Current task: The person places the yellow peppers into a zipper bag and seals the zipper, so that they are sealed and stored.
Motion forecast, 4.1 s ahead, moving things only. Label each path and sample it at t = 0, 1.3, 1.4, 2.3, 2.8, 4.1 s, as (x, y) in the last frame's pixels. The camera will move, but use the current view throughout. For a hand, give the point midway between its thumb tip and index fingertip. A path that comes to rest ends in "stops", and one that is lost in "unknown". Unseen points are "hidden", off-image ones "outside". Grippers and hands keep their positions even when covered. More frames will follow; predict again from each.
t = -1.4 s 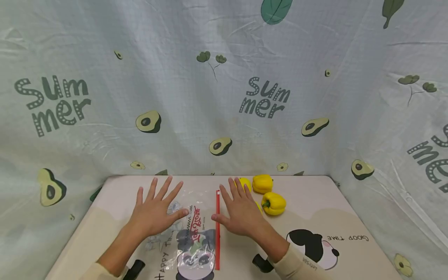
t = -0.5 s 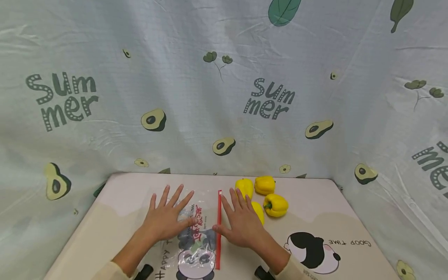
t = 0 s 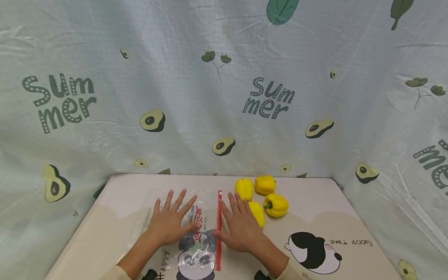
left hand: (195, 210) (197, 224) (196, 225) (193, 228) (193, 228) (184, 229)
right hand: (213, 216) (210, 228) (210, 228) (214, 227) (214, 231) (211, 233)

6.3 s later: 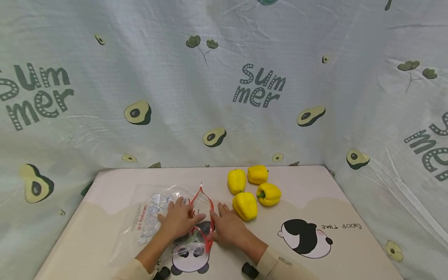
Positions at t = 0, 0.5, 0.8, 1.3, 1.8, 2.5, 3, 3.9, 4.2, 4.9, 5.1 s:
right hand: (205, 225) (206, 225) (206, 225) (205, 224) (204, 225) (206, 214) (216, 203) (239, 196) (241, 199) (244, 203) (245, 204)

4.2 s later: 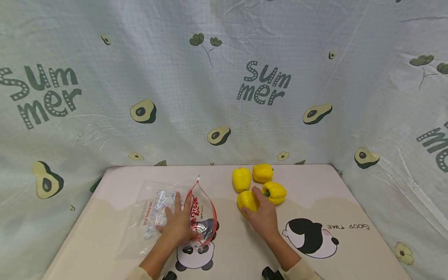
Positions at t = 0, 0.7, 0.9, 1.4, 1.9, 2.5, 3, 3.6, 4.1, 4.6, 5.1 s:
yellow bell pepper: (249, 202) (249, 202) (249, 203) (248, 203) (245, 202) (243, 203) (240, 203) (237, 204) (235, 205) (231, 206) (227, 208)
right hand: (245, 197) (249, 201) (249, 202) (248, 201) (245, 201) (243, 202) (241, 203) (237, 203) (234, 204) (230, 206) (226, 207)

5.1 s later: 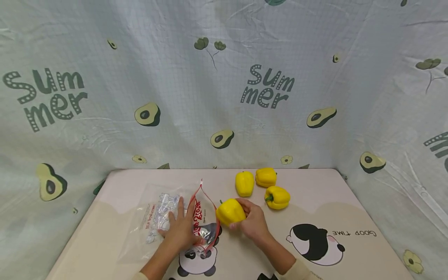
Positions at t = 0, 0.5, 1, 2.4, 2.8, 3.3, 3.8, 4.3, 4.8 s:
yellow bell pepper: (230, 212) (226, 214) (224, 214) (212, 216) (209, 217) (207, 215) (207, 210) (205, 209) (202, 208)
right hand: (229, 212) (225, 212) (223, 213) (210, 215) (207, 216) (207, 212) (206, 209) (202, 210) (202, 211)

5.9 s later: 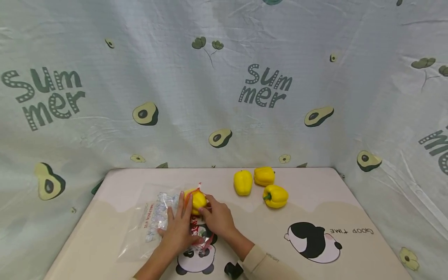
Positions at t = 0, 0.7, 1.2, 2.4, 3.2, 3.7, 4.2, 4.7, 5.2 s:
yellow bell pepper: (195, 201) (190, 198) (188, 197) (184, 196) stops
right hand: (199, 202) (198, 204) (197, 200) (195, 205) (210, 194) (227, 185) (239, 179) (241, 179) (242, 182)

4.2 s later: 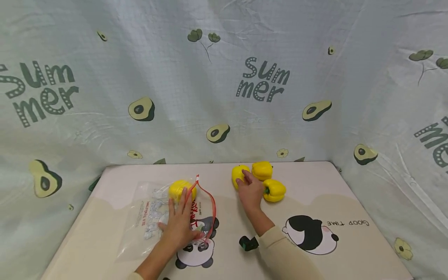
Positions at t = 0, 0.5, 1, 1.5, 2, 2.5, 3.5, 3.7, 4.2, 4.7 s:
yellow bell pepper: (241, 177) (241, 176) (241, 175) (241, 176) (240, 178) (234, 180) (226, 187) (225, 190) (219, 197) (214, 201)
right hand: (237, 174) (239, 173) (240, 176) (242, 178) (242, 179) (237, 180) (229, 186) (227, 189) (221, 195) (214, 199)

